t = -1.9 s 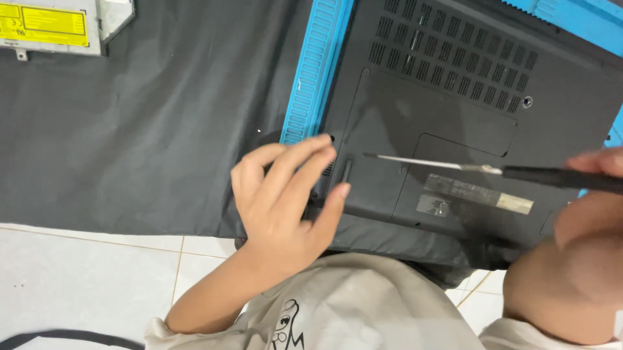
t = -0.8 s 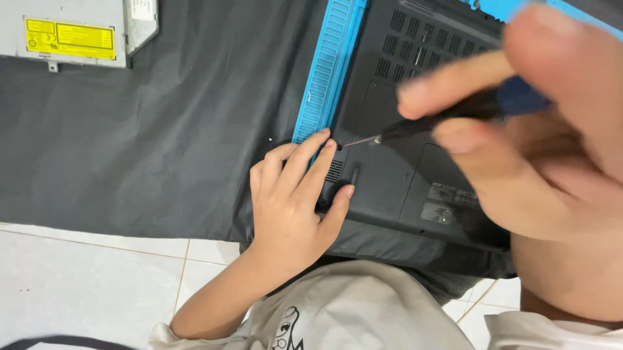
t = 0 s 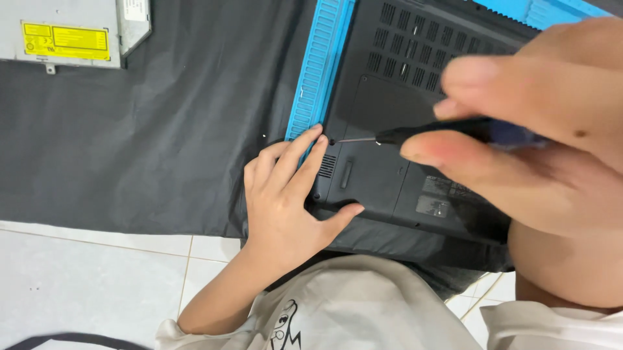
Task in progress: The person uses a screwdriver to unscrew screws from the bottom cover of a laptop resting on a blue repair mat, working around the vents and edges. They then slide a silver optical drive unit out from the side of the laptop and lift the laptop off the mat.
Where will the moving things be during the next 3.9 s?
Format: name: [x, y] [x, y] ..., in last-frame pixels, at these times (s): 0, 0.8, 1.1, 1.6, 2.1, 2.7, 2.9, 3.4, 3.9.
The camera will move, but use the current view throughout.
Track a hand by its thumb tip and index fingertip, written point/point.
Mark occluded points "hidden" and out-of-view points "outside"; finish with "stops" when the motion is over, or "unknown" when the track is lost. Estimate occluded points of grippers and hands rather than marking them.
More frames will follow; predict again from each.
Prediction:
black screwdriver with blue cap: [419, 134] [418, 137] [419, 131] [411, 134] [395, 133] [395, 143] [376, 161] [381, 144] [404, 143]
left hand: [354, 209]/[325, 140] [355, 211]/[329, 143] [354, 211]/[327, 144] [353, 210]/[324, 143] [353, 209]/[323, 141] [354, 209]/[325, 140] [353, 209]/[326, 141] [354, 207]/[326, 139] [347, 195]/[327, 137]
right hand: [441, 151]/[475, 61] [461, 165]/[473, 97] [450, 142]/[483, 76] [417, 171]/[440, 67] [400, 153]/[413, 76] [412, 153]/[412, 89] [400, 170]/[394, 126] [389, 132]/[391, 99] [496, 176]/[573, 142]

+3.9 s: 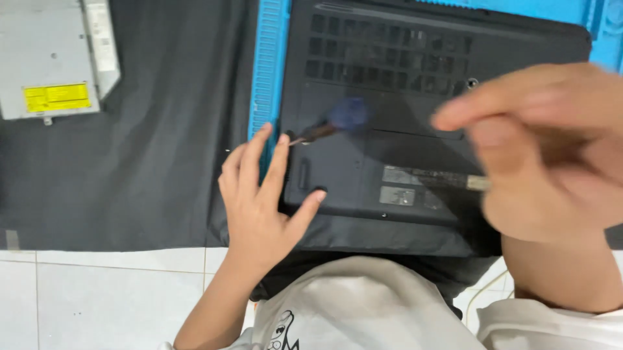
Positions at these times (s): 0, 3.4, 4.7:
black screwdriver with blue cap: [323, 129] hidden [529, 263]
left hand: [318, 190]/[284, 140] [419, 198]/[403, 192] [422, 215]/[380, 218]

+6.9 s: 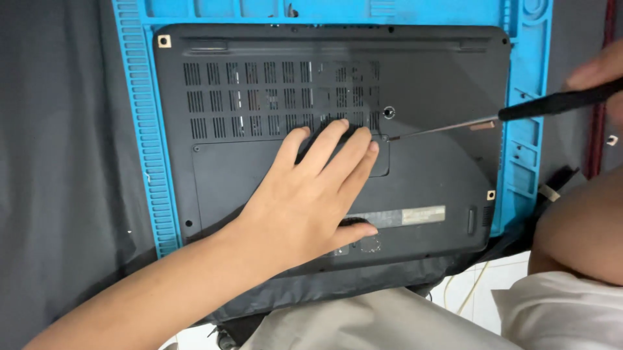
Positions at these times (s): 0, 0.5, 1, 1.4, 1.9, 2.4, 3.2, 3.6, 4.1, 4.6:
black screwdriver with blue cap: hidden hidden [505, 117] [500, 124] [498, 134] [508, 129] [493, 137] [494, 138] [486, 132] [487, 148]
left hand: [369, 231]/[366, 146] [370, 227]/[367, 146] [371, 228]/[372, 144] [369, 227]/[370, 145] [371, 226]/[371, 148] [371, 227]/[372, 146] [373, 227]/[373, 145] [373, 227]/[374, 145] [372, 226]/[372, 144] [371, 216]/[369, 142]

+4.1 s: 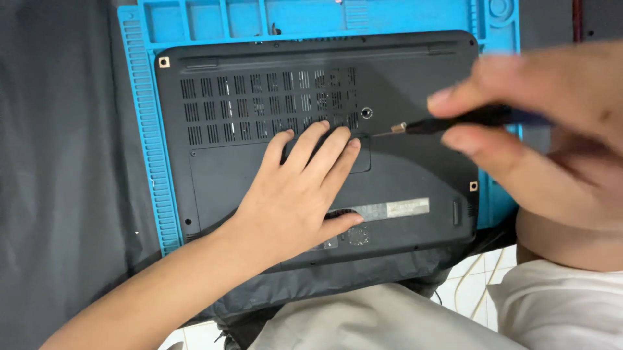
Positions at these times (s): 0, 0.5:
black screwdriver with blue cap: [443, 123] [433, 136]
right hand: [460, 146]/[440, 94] [443, 154]/[453, 117]

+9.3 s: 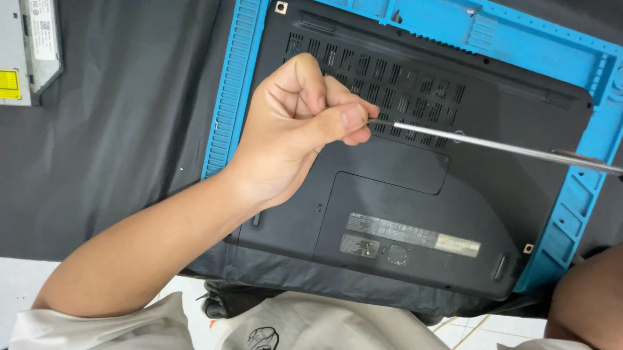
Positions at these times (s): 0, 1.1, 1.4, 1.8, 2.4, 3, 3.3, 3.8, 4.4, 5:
black screwdriver with blue cap: hidden hidden hidden hidden [502, 119] [484, 85] [486, 90] [501, 80] [481, 86] [481, 98]
left hand: [350, 111]/[312, 115] [365, 118]/[324, 109] [365, 103]/[353, 86] [354, 125]/[361, 81] [351, 127]/[356, 88] [355, 123]/[358, 86] stops

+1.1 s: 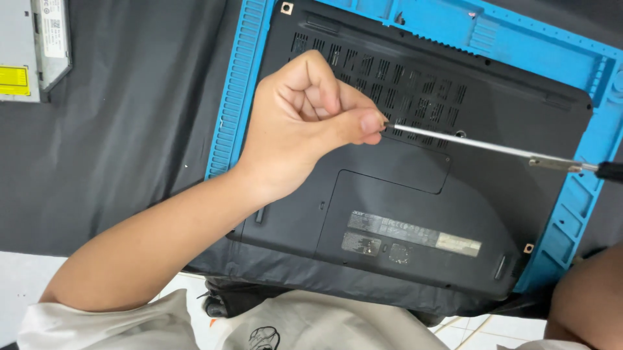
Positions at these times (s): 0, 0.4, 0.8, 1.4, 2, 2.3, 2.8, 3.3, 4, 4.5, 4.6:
black screwdriver with blue cap: hidden hidden hidden [501, 120] [483, 86] [485, 91] [499, 81] [480, 86] [480, 99] [488, 94] [488, 93]
left hand: [366, 118]/[326, 109] [367, 102]/[355, 86] [354, 125]/[362, 82] [352, 127]/[357, 88] [355, 124]/[359, 87] stops

